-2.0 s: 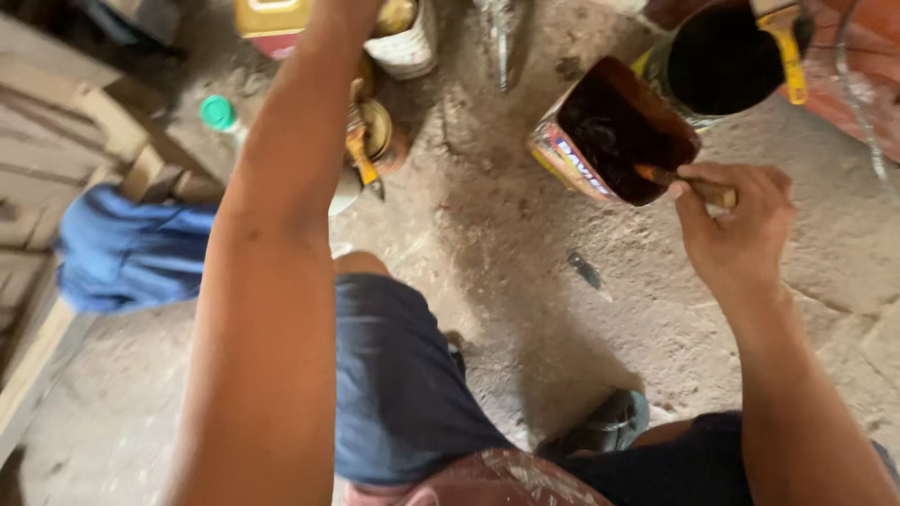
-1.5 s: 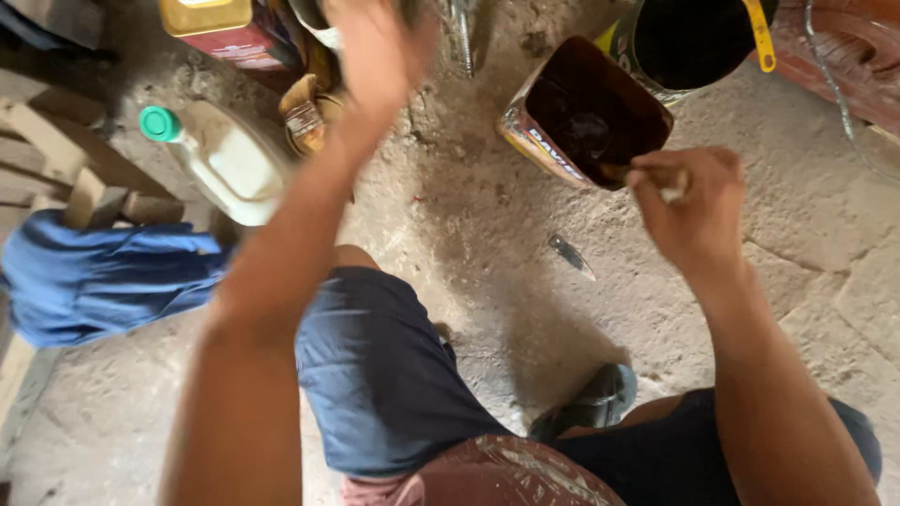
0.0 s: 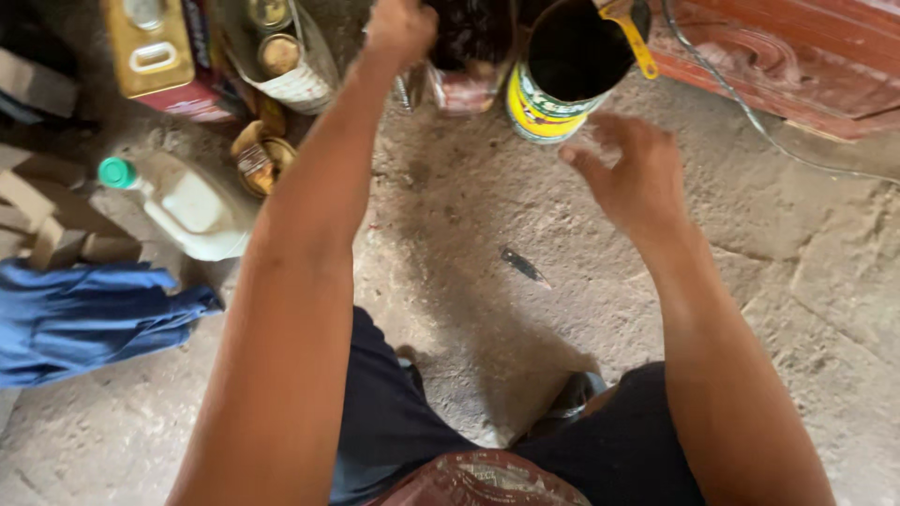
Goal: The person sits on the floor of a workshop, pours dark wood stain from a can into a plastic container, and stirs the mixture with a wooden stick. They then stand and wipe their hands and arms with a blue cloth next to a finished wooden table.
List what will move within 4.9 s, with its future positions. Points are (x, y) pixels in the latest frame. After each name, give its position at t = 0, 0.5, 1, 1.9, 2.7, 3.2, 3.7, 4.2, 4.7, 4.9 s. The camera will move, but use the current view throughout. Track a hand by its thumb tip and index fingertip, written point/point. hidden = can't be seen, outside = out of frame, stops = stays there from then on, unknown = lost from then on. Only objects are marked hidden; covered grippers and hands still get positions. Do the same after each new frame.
small metal knife blade: (525, 267) (525, 267) (515, 260) (444, 163) stops
blue cloth: (91, 320) (91, 320) (91, 320) (91, 320) (79, 301) (504, 218) (565, 237) (535, 212) (508, 196) (554, 208)
right hand: (562, 155)/(591, 118) (550, 256)/(561, 245) (520, 278)/(531, 261) (493, 206)/(499, 198) (518, 209)/(520, 182) (546, 204)/(553, 118) (606, 210)/(601, 174) (597, 216)/(616, 190) (606, 208)/(624, 201) (632, 191)/(646, 181)

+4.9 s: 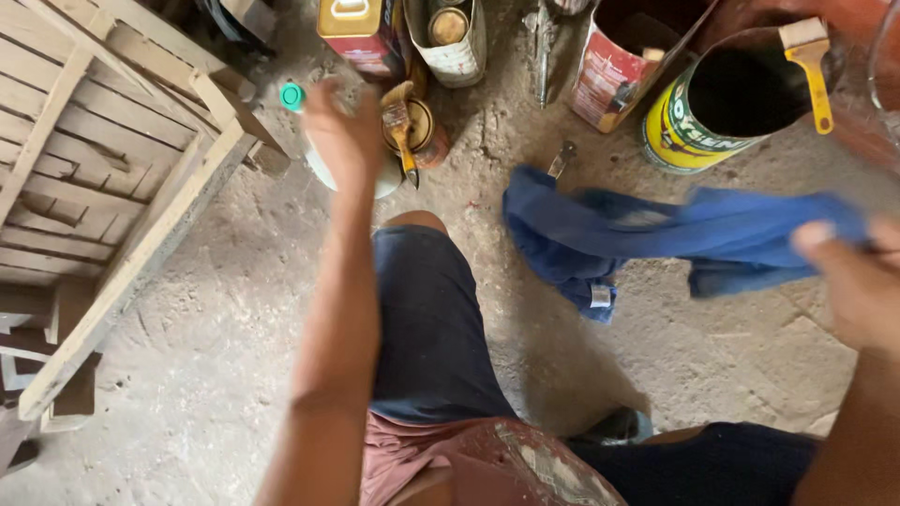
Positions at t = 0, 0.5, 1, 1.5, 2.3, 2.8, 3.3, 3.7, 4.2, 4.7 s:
blue cloth: (661, 236) (779, 285) (804, 311) (716, 283) (716, 286) (749, 277) (705, 314) (696, 299) (704, 315) (735, 271)
white plastic jug with green cap: (330, 148) (283, 151) (555, 190) (587, 225) (582, 228) (575, 233) (608, 191) (576, 201) (587, 232) (632, 240)
left hand: (376, 91)/(345, 81) (227, 119)/(207, 92) (527, 216)/(531, 177) (634, 250)/(686, 227) (656, 268)/(667, 228) (680, 228)/(645, 192) (800, 230)/(809, 198) (750, 201)/(725, 164) (782, 218)/(777, 179) (662, 232)/(639, 192)
right hand: (759, 241)/(777, 236) (865, 229)/(884, 229) outside (708, 214)/(724, 214) (707, 196)/(716, 212) (669, 209)/(678, 210) (672, 198)/(677, 210) (695, 181)/(694, 198) (686, 200)/(691, 213) (671, 186)/(676, 201)

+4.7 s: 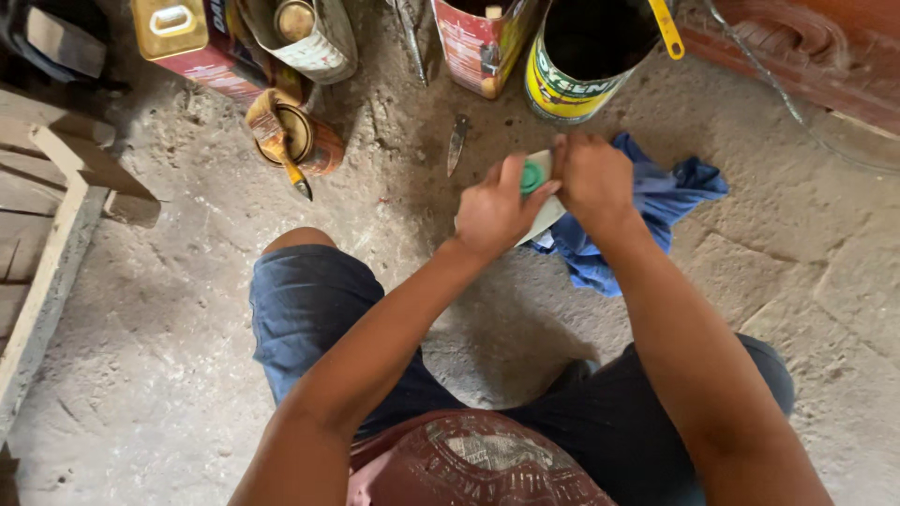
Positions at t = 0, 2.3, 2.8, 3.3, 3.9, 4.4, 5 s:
blue cloth: (640, 208) (569, 215) (627, 198) outside hidden hidden hidden
white plastic jug with green cap: (532, 204) (152, 121) (183, 156) stops
left hand: (560, 188)/(531, 154) (35, 86)/(21, 75) (423, 214)/(434, 189) outside unknown
right hand: (563, 140)/(573, 153) (572, 137)/(586, 161) (677, 178)/(659, 162) outside unknown

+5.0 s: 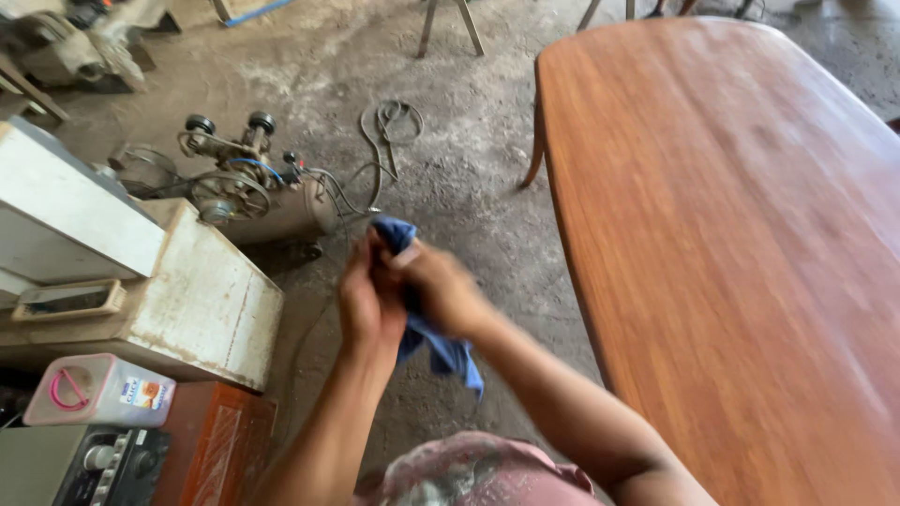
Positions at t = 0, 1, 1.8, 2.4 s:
blue cloth: (422, 316) (474, 262) (549, 467) outside
left hand: (366, 246)/(387, 240) (412, 200)/(491, 194) (537, 405)/(577, 439) outside
right hand: (393, 275)/(382, 252) (451, 279)/(469, 251) (608, 466)/(586, 432) outside

